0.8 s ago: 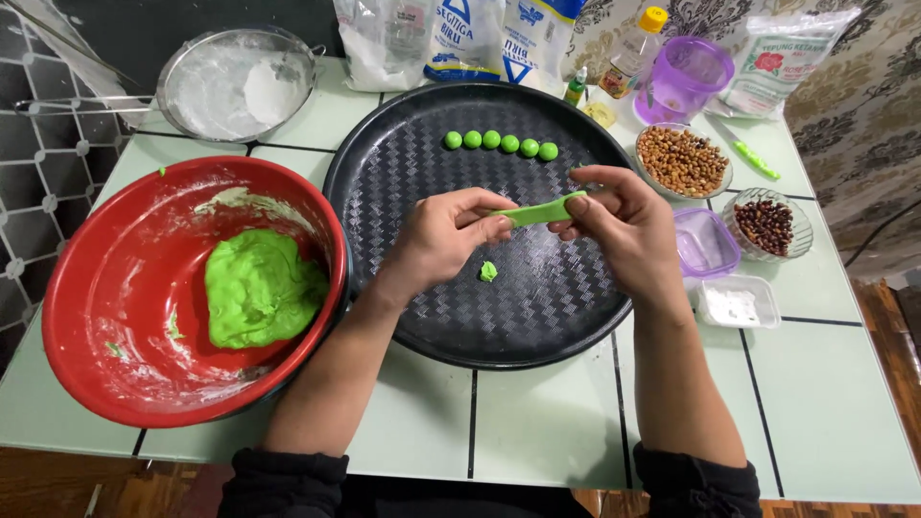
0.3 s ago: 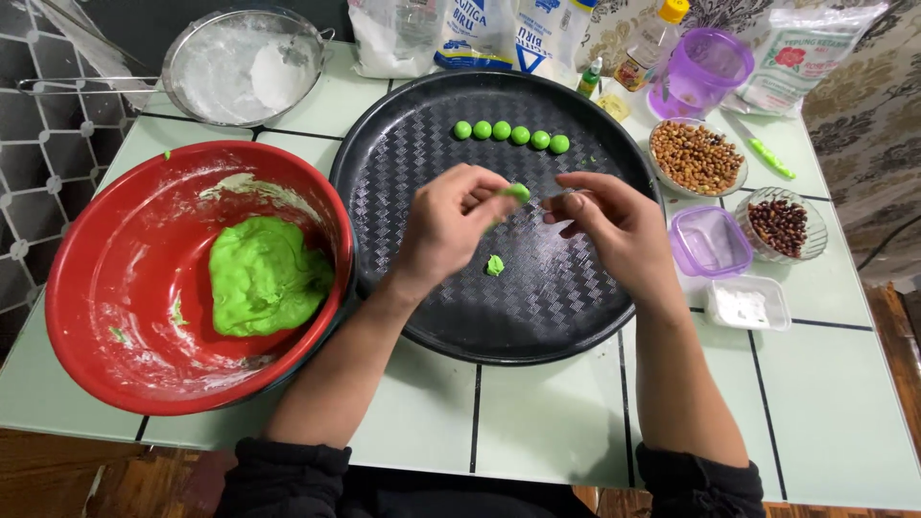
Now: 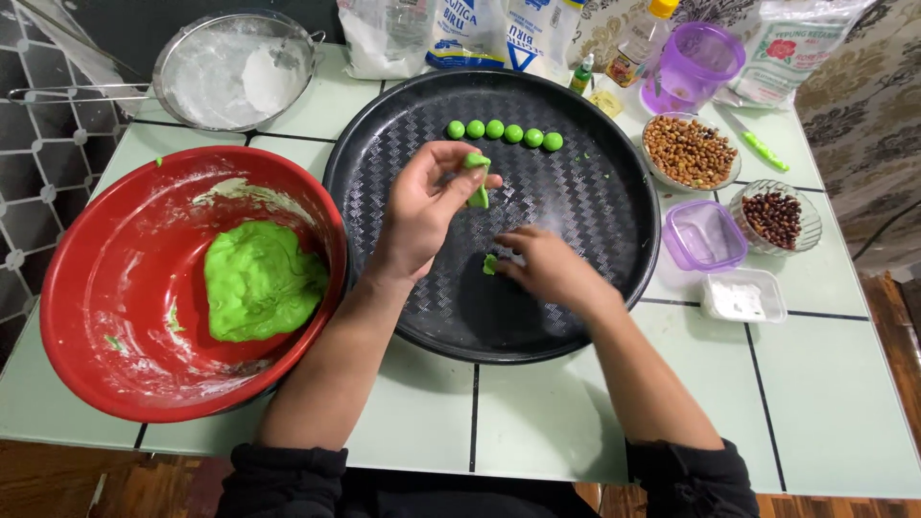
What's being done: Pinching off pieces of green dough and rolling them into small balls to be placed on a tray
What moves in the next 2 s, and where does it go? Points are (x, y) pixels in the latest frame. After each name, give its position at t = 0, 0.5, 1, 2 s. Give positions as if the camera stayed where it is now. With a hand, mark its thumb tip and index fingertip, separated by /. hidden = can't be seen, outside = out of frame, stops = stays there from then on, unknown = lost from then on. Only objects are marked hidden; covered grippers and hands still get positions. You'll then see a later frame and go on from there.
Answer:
strip of green dough: (476, 181) (469, 183) (495, 207) (512, 221)
small lump of green dough: (491, 265) (492, 277) (544, 219) (547, 208)
left hand: (475, 168)/(471, 151) (476, 162)/(471, 148) (505, 194)/(509, 163) (518, 204)/(520, 196)
right hand: (498, 264)/(497, 247) (490, 282)/(488, 267) (537, 232)/(536, 201) (541, 208)/(537, 196)

